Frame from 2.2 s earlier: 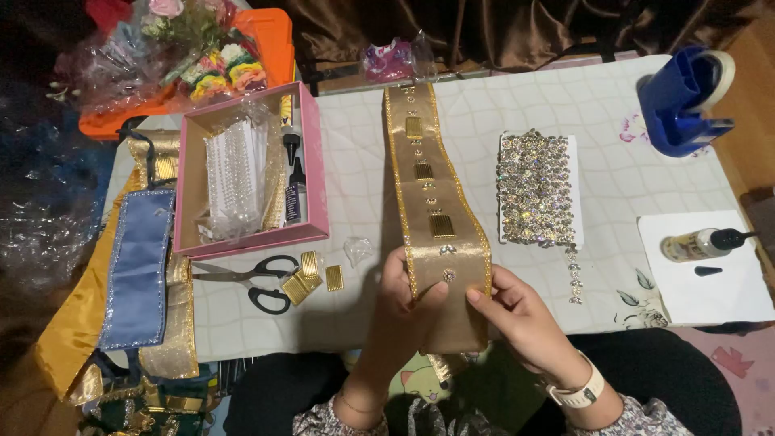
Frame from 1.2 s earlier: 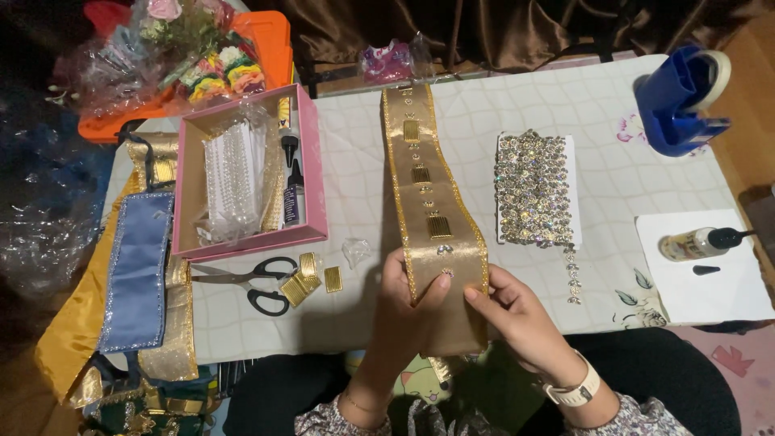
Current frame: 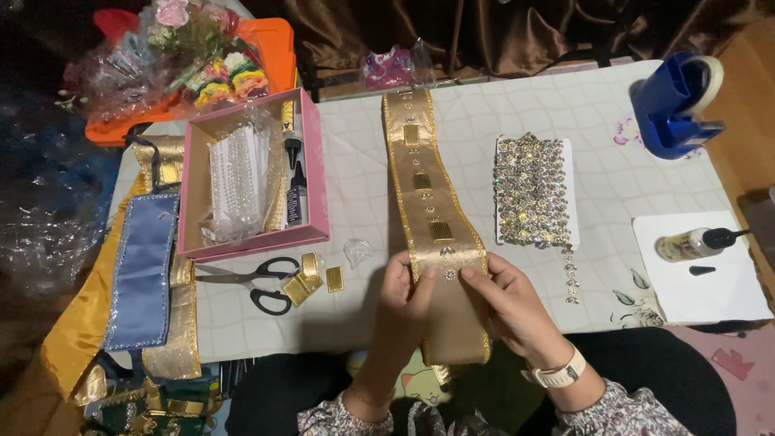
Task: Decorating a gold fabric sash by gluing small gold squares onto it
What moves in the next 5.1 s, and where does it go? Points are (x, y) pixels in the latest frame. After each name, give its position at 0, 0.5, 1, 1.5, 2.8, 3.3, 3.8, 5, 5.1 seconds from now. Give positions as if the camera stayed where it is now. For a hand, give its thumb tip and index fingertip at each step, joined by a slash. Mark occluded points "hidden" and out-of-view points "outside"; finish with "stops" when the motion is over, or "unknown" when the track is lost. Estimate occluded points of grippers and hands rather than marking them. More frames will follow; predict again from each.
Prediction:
right hand: (468, 274)/(456, 268) (456, 281)/(450, 277) (458, 282)/(450, 278) (453, 283)/(447, 276) (456, 282)/(452, 282) (455, 283)/(449, 277) (460, 300)/(452, 288) (461, 300)/(451, 265) (462, 301)/(450, 265)

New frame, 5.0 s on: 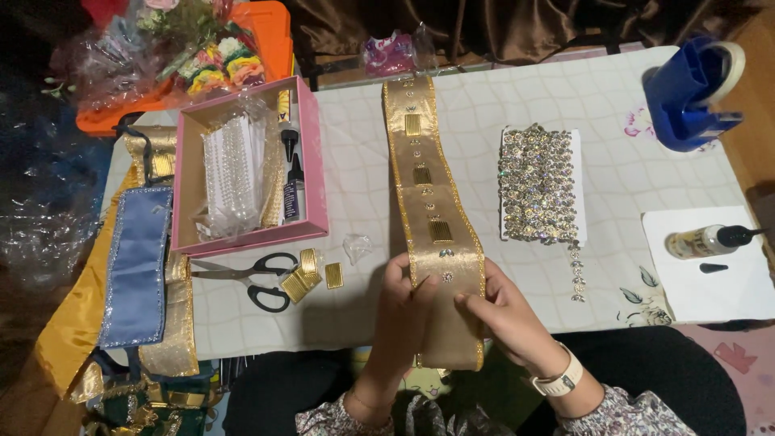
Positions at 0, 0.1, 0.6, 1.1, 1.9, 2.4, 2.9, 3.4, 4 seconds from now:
right hand: (462, 302)/(451, 265) (463, 303)/(450, 266) (463, 305)/(451, 263) (463, 305)/(451, 264) (461, 305)/(449, 270) (461, 304)/(449, 271) (465, 283)/(450, 275) (465, 285)/(456, 283) (460, 287)/(451, 283)

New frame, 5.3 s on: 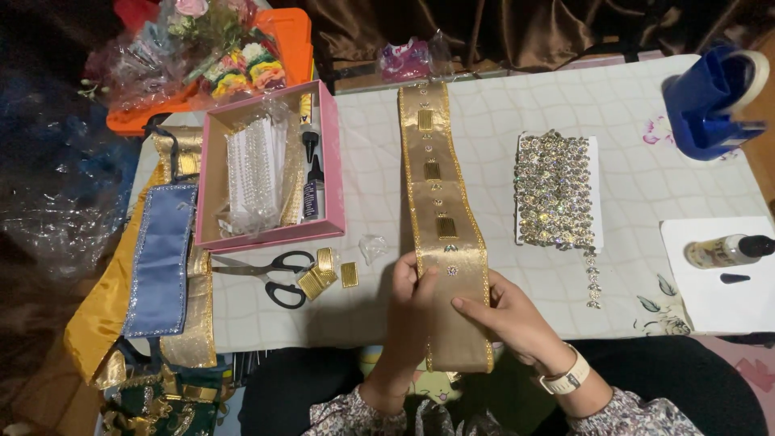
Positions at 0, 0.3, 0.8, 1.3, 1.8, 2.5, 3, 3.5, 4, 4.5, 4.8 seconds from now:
left hand: (432, 274)/(430, 257) (431, 286)/(424, 272) (417, 300)/(408, 292) (419, 306)/(425, 271) (427, 287)/(433, 268) (435, 311)/(436, 277) stops
right hand: (461, 305)/(455, 284) (457, 315)/(469, 278) (469, 304)/(475, 273) (468, 313)/(457, 281) (485, 317)/(453, 281) (465, 315)/(446, 276) (461, 314)/(447, 277) (464, 315)/(448, 276) (460, 314)/(451, 277) (461, 312)/(447, 271) (460, 316)/(443, 274)

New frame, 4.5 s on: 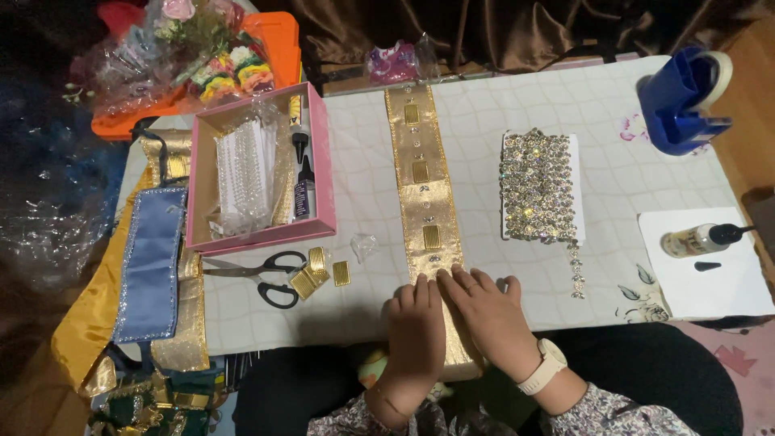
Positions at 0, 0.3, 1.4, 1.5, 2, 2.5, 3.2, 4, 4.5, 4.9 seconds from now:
left hand: (437, 309)/(432, 276) (438, 307)/(433, 279) (438, 310)/(433, 274) (439, 308)/(433, 273) (434, 314)/(427, 273) (430, 307)/(426, 283) (407, 282)/(410, 259) (423, 265)/(429, 272) (428, 275)/(424, 270) (426, 288)/(411, 254)
right hand: (458, 308)/(444, 269) (458, 313)/(440, 272) (457, 315)/(446, 271) (459, 314)/(447, 270) (459, 314)/(447, 271) (460, 317)/(439, 276) (467, 310)/(462, 260) (460, 290)/(460, 281) (463, 294)/(451, 280) (450, 302)/(472, 252)

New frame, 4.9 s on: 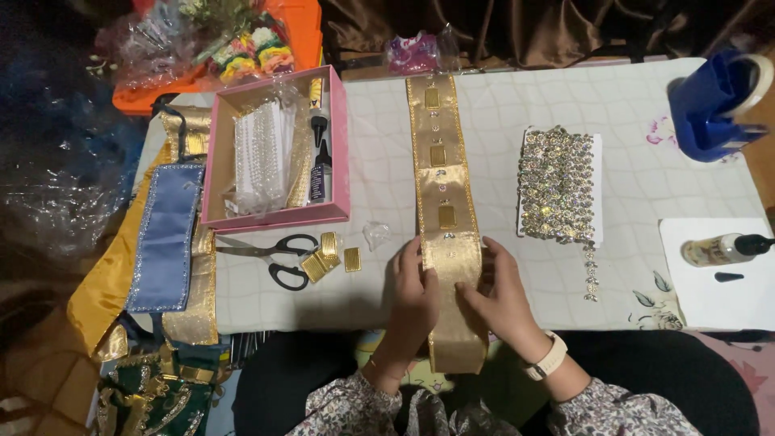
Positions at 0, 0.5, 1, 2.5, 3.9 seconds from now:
left hand: (434, 273)/(421, 239) (439, 303)/(436, 273) (437, 308)/(436, 277) (307, 285)/(303, 272) (285, 268)/(277, 267)
right hand: (457, 288)/(483, 240) (445, 297)/(444, 262) (443, 301)/(444, 268) (427, 313)/(406, 288) (306, 271)/(305, 248)

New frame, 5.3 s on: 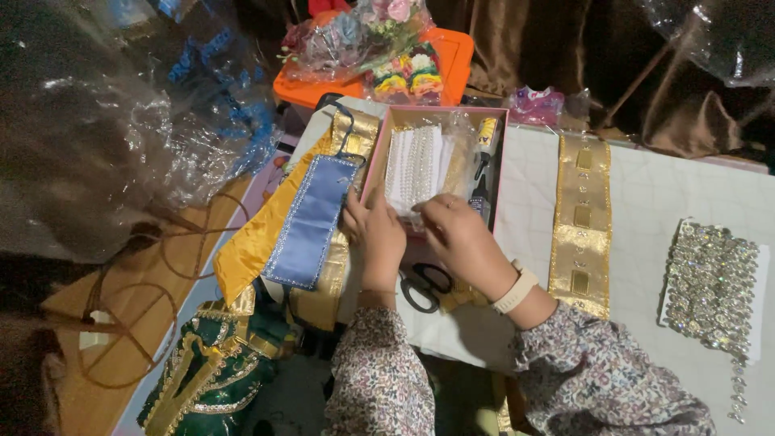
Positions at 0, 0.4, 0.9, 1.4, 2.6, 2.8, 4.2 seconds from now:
white card of silver beaded trim: (415, 167) (416, 153) (417, 151) (420, 139) (417, 127) (418, 127) (419, 148)
left hand: (389, 210)/(382, 183) (388, 214)/(379, 205) (387, 216)/(376, 201) (378, 210)/(375, 202) (390, 212)/(383, 214) (382, 210)/(381, 209) (383, 213)/(381, 204)
right hand: (425, 230)/(417, 221) (406, 217)/(408, 185) (413, 197)/(409, 187) (434, 177)/(415, 161) (434, 164)/(414, 145) (431, 164)/(414, 145) (424, 203)/(417, 177)

